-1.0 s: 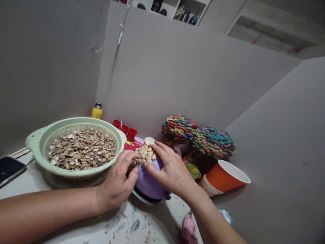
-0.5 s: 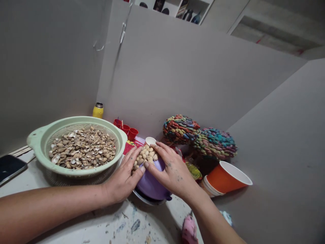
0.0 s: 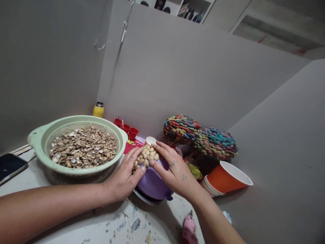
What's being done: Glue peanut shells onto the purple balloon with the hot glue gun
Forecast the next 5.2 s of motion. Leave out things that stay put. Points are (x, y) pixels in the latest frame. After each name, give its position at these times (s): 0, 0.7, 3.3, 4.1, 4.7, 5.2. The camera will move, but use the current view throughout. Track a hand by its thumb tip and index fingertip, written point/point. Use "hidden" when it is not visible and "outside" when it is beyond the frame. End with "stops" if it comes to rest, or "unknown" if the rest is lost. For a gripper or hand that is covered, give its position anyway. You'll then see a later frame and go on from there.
left hand: (144, 166)/(144, 149) (144, 166)/(144, 149) outside outside outside outside
right hand: (152, 159)/(151, 145) (151, 163)/(151, 145) (214, 213)/(205, 216) outside outside outside

